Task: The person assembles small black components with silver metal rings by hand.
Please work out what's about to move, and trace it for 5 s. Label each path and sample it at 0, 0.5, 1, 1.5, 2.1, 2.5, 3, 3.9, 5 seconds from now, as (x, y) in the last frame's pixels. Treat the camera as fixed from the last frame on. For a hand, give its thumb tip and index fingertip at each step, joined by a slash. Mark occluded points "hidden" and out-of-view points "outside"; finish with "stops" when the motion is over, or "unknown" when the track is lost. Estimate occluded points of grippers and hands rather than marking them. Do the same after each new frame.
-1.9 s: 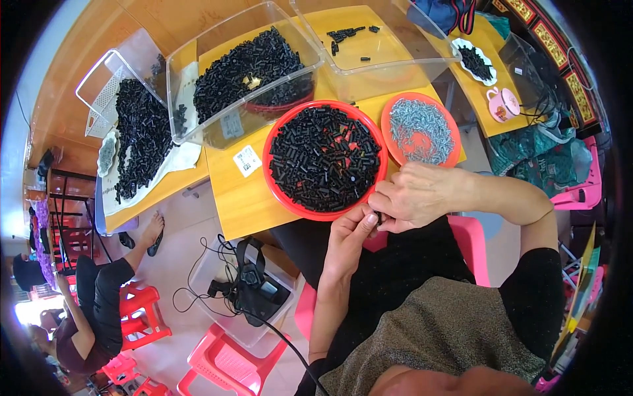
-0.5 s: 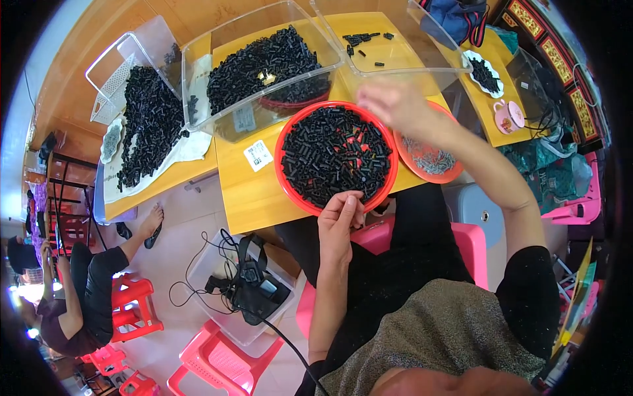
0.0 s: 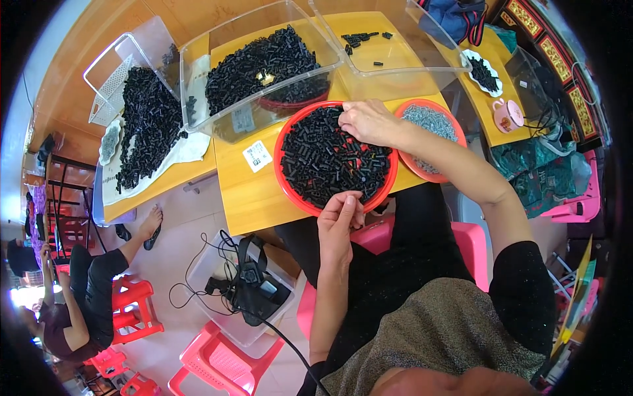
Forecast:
left hand: (350, 196)/(359, 194) (351, 197)/(359, 194) (349, 196)/(358, 194) (350, 196)/(355, 191) (343, 197)/(344, 184) (347, 200)/(344, 190) (347, 201)/(346, 192) (390, 194)/(391, 189) (386, 190)/(390, 195)
right hand: (348, 126)/(350, 126) (348, 128)/(349, 125) (373, 120)/(368, 129) (363, 147)/(366, 145) (361, 176)/(361, 162) (378, 195)/(371, 186) (423, 149)/(423, 146) (399, 194)/(401, 201) (403, 195)/(403, 189)

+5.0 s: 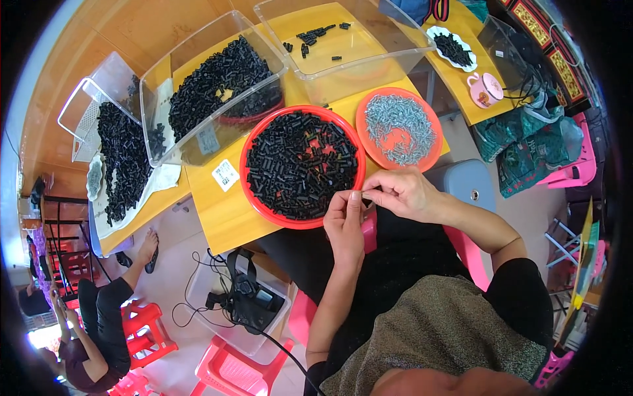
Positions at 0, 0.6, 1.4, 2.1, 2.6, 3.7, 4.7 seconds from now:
small black plastic component: hidden (370, 193) (339, 199) (328, 206) (336, 201) (329, 200) hidden
left hand: (354, 192)/(360, 196) (370, 198)/(374, 203) (324, 196)/(337, 189) (313, 207)/(324, 194) (332, 204)/(327, 185) (320, 203)/(323, 190) (344, 207)/(347, 200)
right hand: (371, 196)/(371, 189) (383, 196)/(382, 191) (358, 195)/(354, 193) (348, 209)/(344, 202) (349, 198)/(346, 191) (352, 195)/(331, 184) (358, 219)/(304, 200)

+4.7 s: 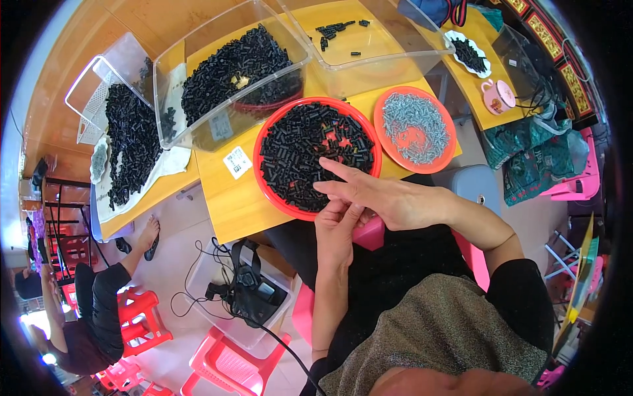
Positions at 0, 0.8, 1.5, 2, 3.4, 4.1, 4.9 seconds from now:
small black plastic component: hidden (348, 204) (347, 200) (351, 199) (355, 197) (373, 203) (386, 213)
left hand: (359, 201)/(362, 194) (332, 198)/(338, 183) (339, 198)/(339, 183) (341, 200)/(341, 187) (352, 199)/(349, 187) (371, 204)/(375, 208) (376, 211)/(383, 215)
right hand: (373, 214)/(324, 190) (361, 211)/(363, 202) (363, 209)/(367, 202) (363, 209)/(366, 200) (365, 208)/(372, 210) (383, 217)/(379, 193) (392, 223)/(399, 201)

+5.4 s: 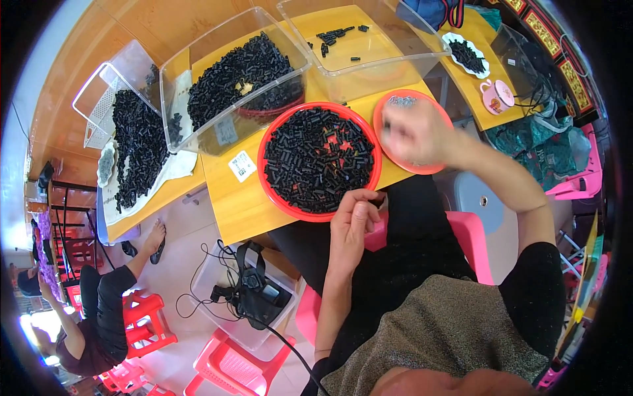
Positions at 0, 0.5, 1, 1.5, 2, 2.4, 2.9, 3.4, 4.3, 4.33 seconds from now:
left hand: (363, 200)/(375, 199) (345, 196)/(357, 194) unknown
right hand: (387, 139)/(400, 131) (342, 125)/(343, 123) (338, 127)/(339, 126) (345, 118)/(344, 118) (335, 140)/(338, 132) (341, 189)/(339, 190) (328, 128)/(326, 125) (339, 129)/(338, 126) (418, 135)/(420, 133) (416, 136)/(418, 134)

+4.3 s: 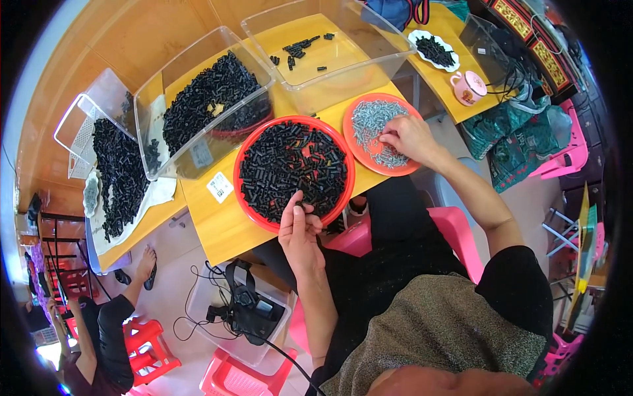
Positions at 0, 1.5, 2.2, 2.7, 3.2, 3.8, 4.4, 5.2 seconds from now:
small black plastic component: hidden (329, 211) (328, 221) hidden hidden (254, 318) (293, 209) (291, 215)
left hand: (296, 208)/(298, 194) (324, 211)/(325, 200) (320, 224)/(320, 214) (342, 261)/(344, 255) (302, 367)/(306, 363) (246, 318)/(243, 306) (287, 215)/(279, 201) (287, 221)/(279, 206)
right hand: (389, 138)/(391, 136) (337, 211)/(331, 193) (304, 138)/(308, 138) (310, 137)/(310, 132) (314, 134)/(315, 130) (311, 140)/(310, 137) (314, 208)/(309, 188) (309, 222)/(306, 202)

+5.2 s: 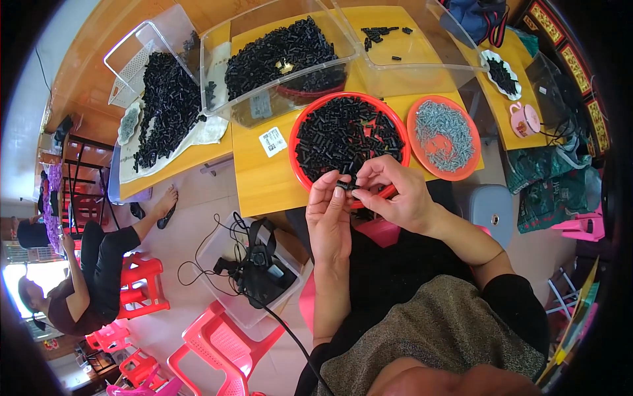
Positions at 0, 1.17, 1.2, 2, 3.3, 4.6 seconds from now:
small black plastic component: (345, 185) (354, 194) (354, 195) (363, 194) (400, 203) (395, 57)
left hand: (338, 189)/(334, 174) (352, 196)/(349, 178) (354, 196)/(350, 178) (361, 194)/(358, 170) (392, 198)/(400, 205) (361, 385)/(312, 381)
right hand: (362, 196)/(365, 176) (372, 202)/(393, 180) (373, 202)/(394, 180) (373, 205)/(381, 179) (403, 210)/(417, 194) (405, 88)/(410, 80)

